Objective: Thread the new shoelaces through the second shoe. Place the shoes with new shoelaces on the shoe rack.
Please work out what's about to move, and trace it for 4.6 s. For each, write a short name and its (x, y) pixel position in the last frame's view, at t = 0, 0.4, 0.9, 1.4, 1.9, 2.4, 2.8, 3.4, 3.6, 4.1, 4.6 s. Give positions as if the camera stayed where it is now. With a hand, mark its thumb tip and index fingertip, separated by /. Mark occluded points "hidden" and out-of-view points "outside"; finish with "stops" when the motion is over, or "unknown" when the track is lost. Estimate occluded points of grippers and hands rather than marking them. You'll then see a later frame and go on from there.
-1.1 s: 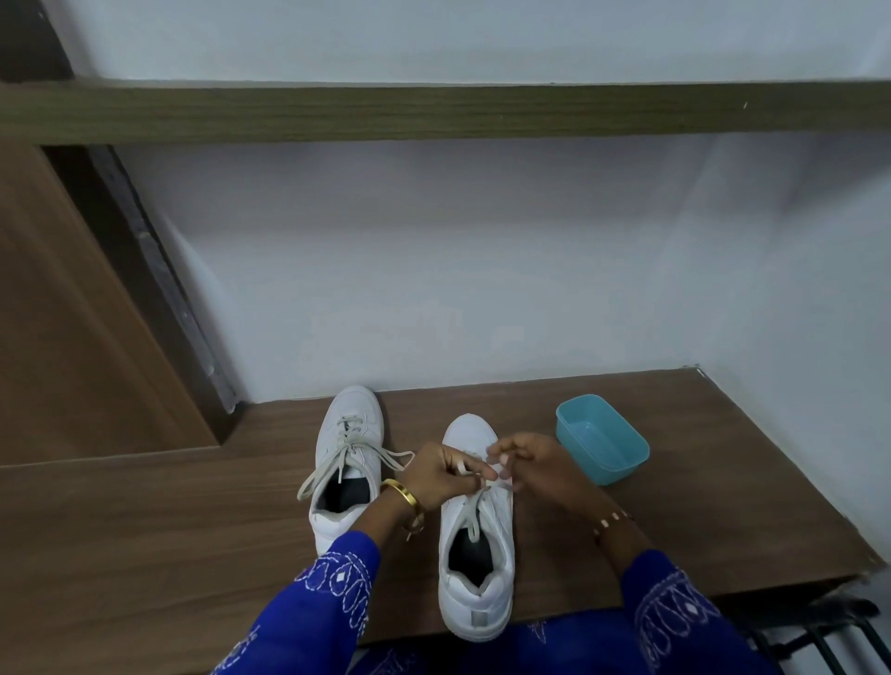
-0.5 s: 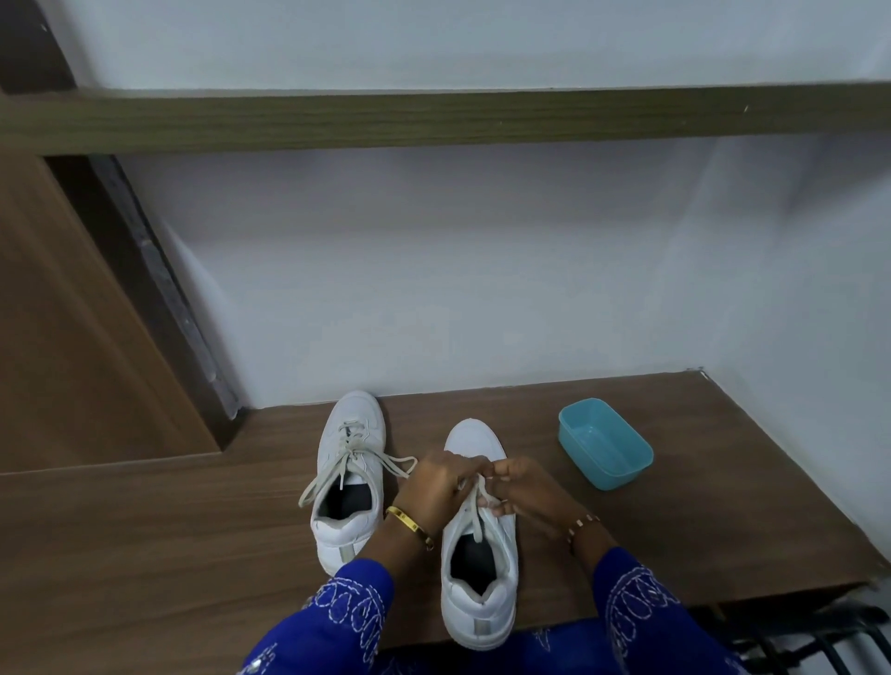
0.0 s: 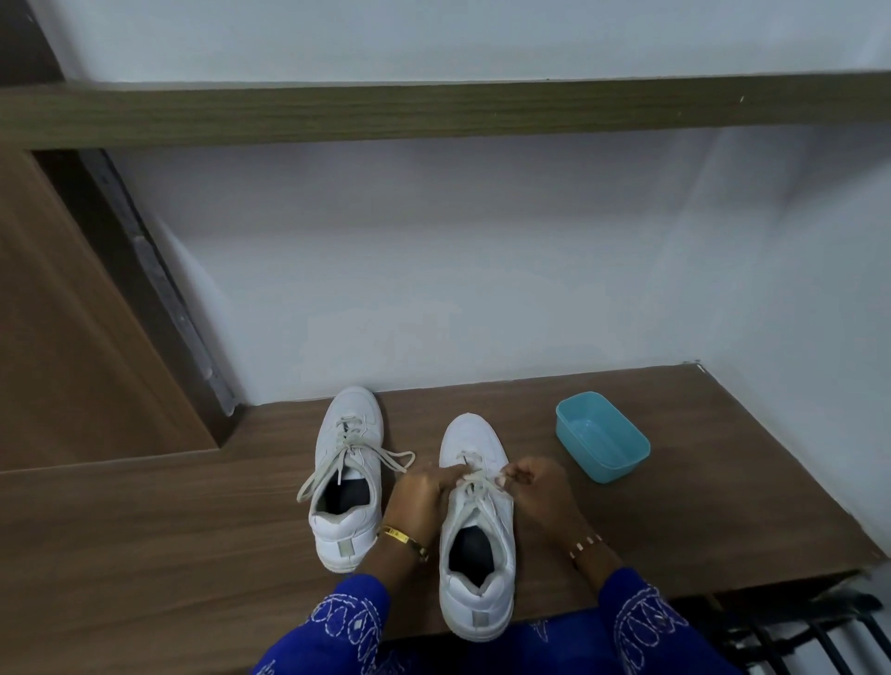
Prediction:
white sneaker: (347, 475) (347, 475) (347, 475) (344, 470) (398, 468) (396, 475) (395, 495) (394, 478) (395, 465) (406, 379) (618, 310)
white sneaker: (476, 523) (476, 522) (475, 521) (474, 509) (468, 467) (468, 467) (467, 479) (467, 470) (467, 465) (484, 397) (716, 362)
left hand: (461, 480)/(473, 473) (420, 493)/(437, 486) (410, 496)/(413, 489) (373, 508)/(367, 502) (431, 522)/(428, 514) (429, 527)/(424, 518) (424, 541)/(420, 521) (427, 560)/(411, 545) (425, 550)/(412, 542) (438, 480)/(426, 472) (618, 435)/(608, 421)
right hand: (502, 481)/(503, 484) (522, 495)/(521, 495) (459, 536)/(485, 553) (448, 582)/(447, 543) (453, 529)/(445, 503) (461, 522)/(452, 518) (467, 526)/(456, 524) (451, 566)/(457, 534) (450, 552)/(461, 534) (470, 472)/(471, 479) (646, 479)/(673, 468)

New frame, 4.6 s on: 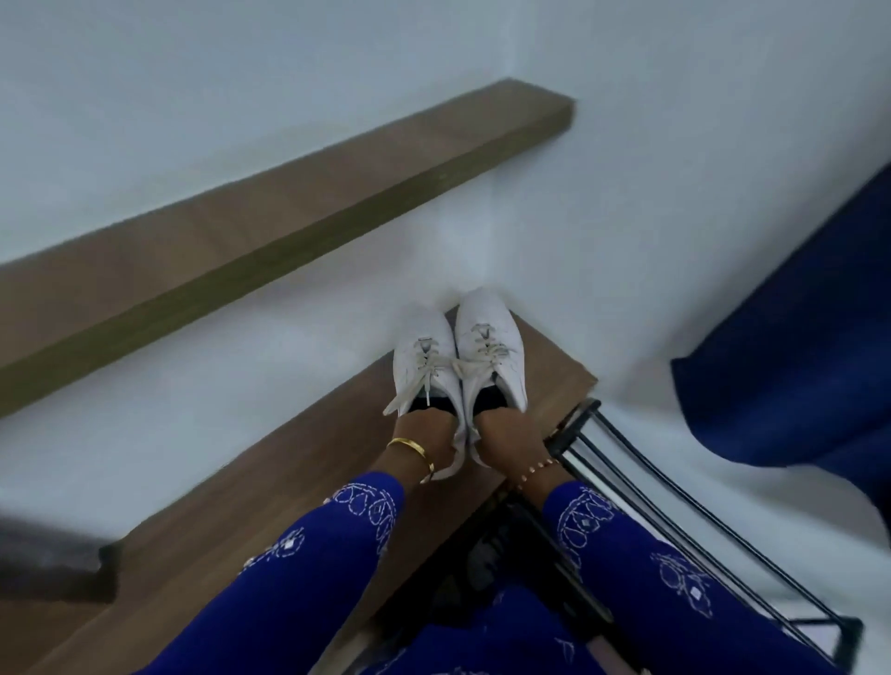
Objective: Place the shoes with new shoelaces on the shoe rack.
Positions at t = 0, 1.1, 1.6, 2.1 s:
white sneaker: (427, 383) (650, 455) (652, 493) (657, 501)
white sneaker: (491, 367) (702, 509) (696, 541) (701, 547)
left hand: (455, 438)/(447, 424) (633, 516)/(629, 503) (635, 555)/(628, 544) (636, 571)/(628, 560)
right hand: (478, 459)/(489, 449) (649, 530)/(657, 530) (651, 567)/(652, 567) (651, 582)/(657, 585)

